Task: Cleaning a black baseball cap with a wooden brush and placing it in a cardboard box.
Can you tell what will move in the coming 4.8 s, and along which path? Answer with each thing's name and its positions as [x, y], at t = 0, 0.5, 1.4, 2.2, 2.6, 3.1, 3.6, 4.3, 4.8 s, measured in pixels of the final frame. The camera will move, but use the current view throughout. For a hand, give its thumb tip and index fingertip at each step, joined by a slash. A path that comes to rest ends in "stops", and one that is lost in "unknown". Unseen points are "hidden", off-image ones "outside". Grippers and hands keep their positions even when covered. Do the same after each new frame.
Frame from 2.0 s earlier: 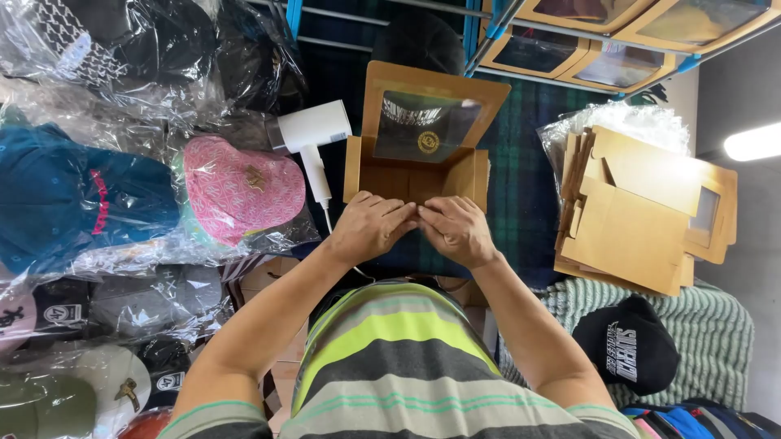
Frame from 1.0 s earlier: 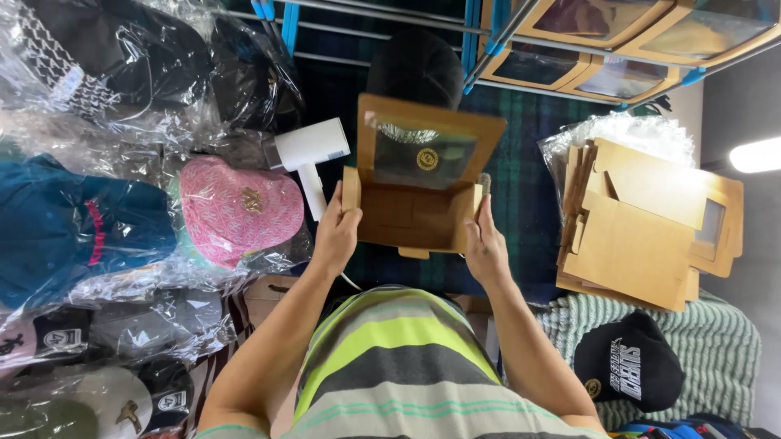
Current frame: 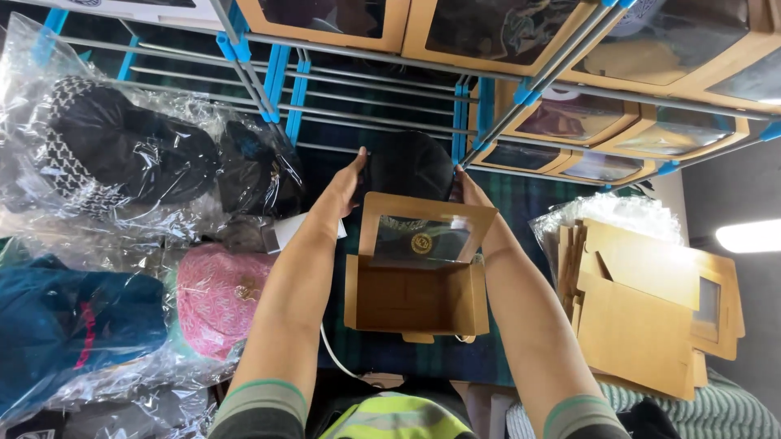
black baseball cap with white lettering: [409, 180] [412, 179] [466, 141] [407, 271] [424, 286] [425, 298] [419, 293] [422, 292] [424, 307]
left hand: [366, 146]/[364, 164] [367, 158]/[370, 163] [347, 83]/[352, 103] [333, 223]/[330, 215] [377, 270]/[369, 225] [365, 251]/[361, 264] [357, 242]/[355, 260] [358, 238]/[356, 253] [364, 241]/[359, 253]

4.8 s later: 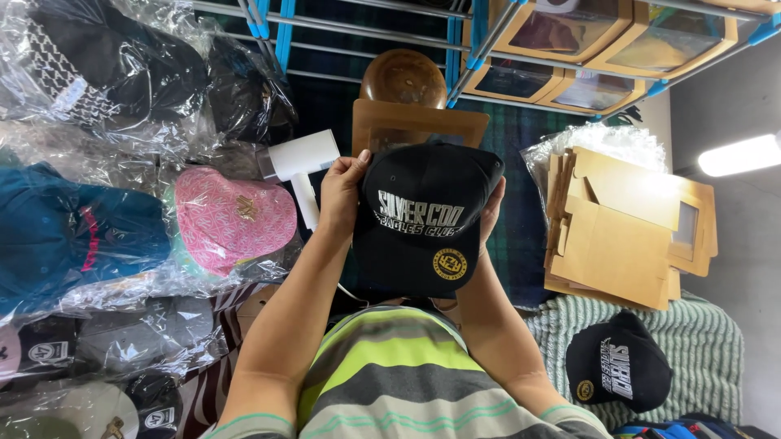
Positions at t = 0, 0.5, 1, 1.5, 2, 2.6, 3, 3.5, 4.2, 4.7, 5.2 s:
cardboard box with clear window: [417, 126] [417, 126] [417, 126] [417, 126] [417, 126] [417, 126] [406, 210] [401, 209] [399, 207] [410, 201] [414, 198]
black baseball cap with white lettering: [423, 215] [413, 195] [396, 191] [416, 223] [410, 218] [427, 205] [422, 186] [421, 181] [423, 182] [427, 183] [418, 186]
left hand: [364, 151]/[359, 165] [312, 173]/[354, 145] [325, 158]/[367, 142] [361, 185]/[383, 180] [349, 190]/[354, 182] [359, 201]/[357, 193] [372, 199]/[365, 182] [377, 198]/[362, 199] [375, 213]/[363, 207] [375, 195]/[362, 193] [368, 207]/[359, 196]
right hand: [504, 186]/[463, 155] [470, 188]/[455, 181] [446, 189]/[433, 188] [486, 166]/[443, 157] [466, 147]/[449, 121] [480, 226]/[473, 209] [457, 167]/[448, 154] [465, 218]/[471, 187] [461, 213]/[478, 206] [455, 222]/[474, 222] [453, 213]/[471, 224]

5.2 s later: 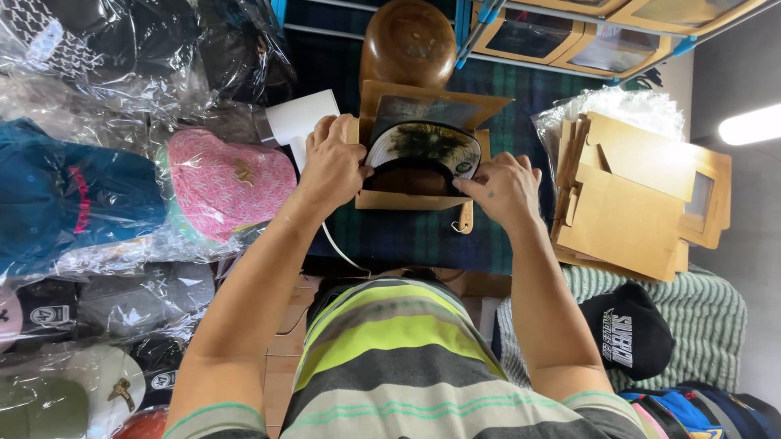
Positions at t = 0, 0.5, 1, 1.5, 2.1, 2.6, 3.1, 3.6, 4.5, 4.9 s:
cardboard box with clear window: [422, 156] [426, 142] [423, 136] [419, 134] [424, 140] [421, 134] [421, 136] [420, 137] [419, 161] [418, 155]
black baseball cap with white lettering: [423, 151] [414, 174] [417, 159] [418, 159] [409, 161] stops
left hand: [371, 173]/[361, 161] [376, 173]/[373, 149] [398, 185]/[393, 195] [406, 197]/[394, 203] [372, 180]/[363, 147] [367, 174]/[368, 138] [361, 160]/[353, 127] [365, 161]/[350, 120] [367, 134]/[378, 110] [369, 167]/[365, 132]
right hand: [460, 180]/[479, 192] [453, 170]/[453, 145] [420, 192]/[418, 194] [419, 204]/[437, 206] [472, 181]/[482, 164] [468, 169]/[474, 142] [467, 166]/[475, 140] [463, 163]/[479, 135] [473, 130]/[474, 116] [475, 156]/[489, 116]

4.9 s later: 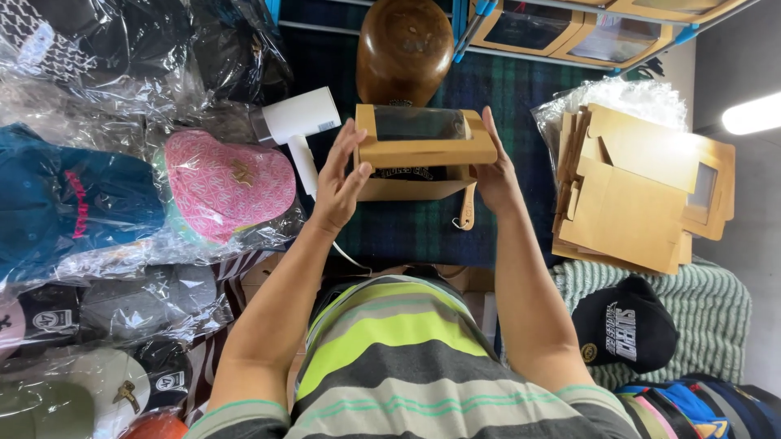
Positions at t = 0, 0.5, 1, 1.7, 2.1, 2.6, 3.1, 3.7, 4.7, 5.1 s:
left hand: [369, 165]/[365, 129] [370, 173]/[367, 147] [374, 175]/[374, 147] [367, 179]/[373, 162] [366, 178]/[369, 159] [367, 180]/[368, 159] [367, 181]/[365, 160] [361, 181]/[368, 161] [404, 181]/[398, 180] [405, 188]/[402, 176]
right hand: [476, 151]/[490, 110] [462, 199]/[477, 154] [456, 191]/[472, 154] [458, 193]/[460, 171] [460, 191]/[475, 164] [453, 187]/[465, 164] [459, 191]/[470, 172] [460, 191]/[462, 176] [420, 182]/[429, 184] [419, 188]/[426, 179]

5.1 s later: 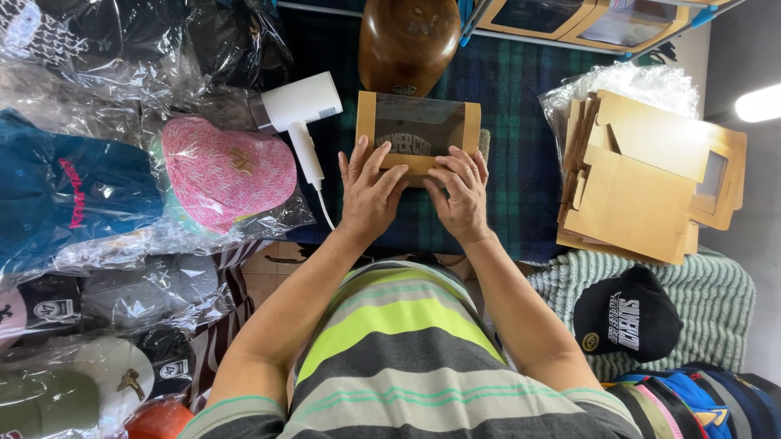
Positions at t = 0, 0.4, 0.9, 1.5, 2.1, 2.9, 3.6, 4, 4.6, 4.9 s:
cardboard box with clear window: [419, 139] [419, 138] [419, 138] [419, 138] [416, 163] [409, 155] [409, 151] [411, 151] [409, 150] [402, 152]
black baseball cap with white lettering: [410, 140] [410, 140] [410, 140] [410, 140] [411, 159] [409, 169] [410, 164] [411, 166] [409, 164] [401, 171]
left hand: [409, 178]/[406, 166] [408, 180]/[406, 172] [409, 181]/[406, 175] [404, 170]/[400, 161] [375, 201]/[356, 164] [366, 187]/[352, 169] [359, 185]/[351, 170] [370, 207]/[357, 170] [371, 182]/[359, 166] [346, 206]/[335, 170]
right hand: [424, 178]/[431, 169] [427, 182]/[429, 171] [426, 183]/[428, 175] [423, 173]/[430, 167] [457, 202]/[471, 179] [460, 179]/[457, 164] [480, 180]/[457, 165] [444, 208]/[454, 190] [447, 195]/[451, 182] [464, 211]/[464, 184]

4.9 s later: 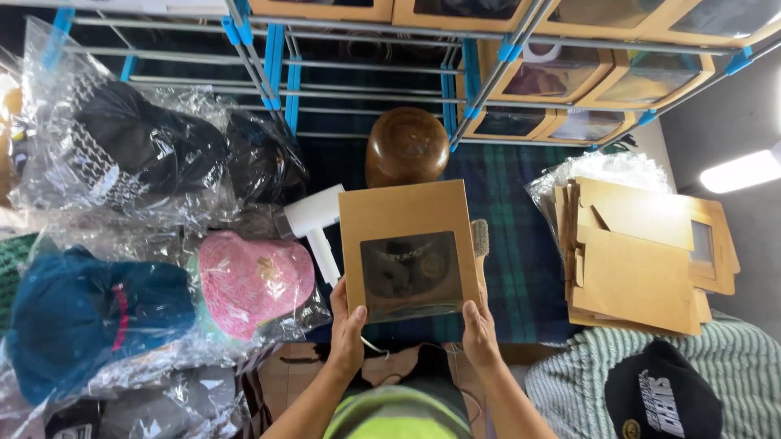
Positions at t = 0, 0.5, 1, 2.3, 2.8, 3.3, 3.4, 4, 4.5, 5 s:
cardboard box with clear window: [408, 251] [383, 159] [405, 103] [431, 62] [439, 67] [440, 69] [440, 71] [441, 72] [438, 66] [438, 64]
black baseball cap with white lettering: [409, 270] [384, 179] [405, 108] [429, 57] [437, 60] [439, 64] [439, 65] [442, 66] [438, 60] [439, 57]
left hand: [361, 307]/[349, 272] [328, 210]/[323, 179] [359, 93]/[343, 93] [386, 38]/[387, 43] [401, 44]/[391, 49] [402, 51]/[404, 52] [403, 52]/[404, 54] [390, 57]/[387, 61] [386, 53]/[384, 62] [390, 59]/[368, 46]
right hand: [471, 300]/[467, 274] [451, 217]/[435, 192] [455, 138]/[456, 120] [445, 109]/[453, 88] [444, 117]/[454, 96] [444, 119]/[457, 96] [444, 120]/[457, 98] [445, 122]/[460, 97] [436, 121]/[453, 97] [435, 110]/[449, 75]

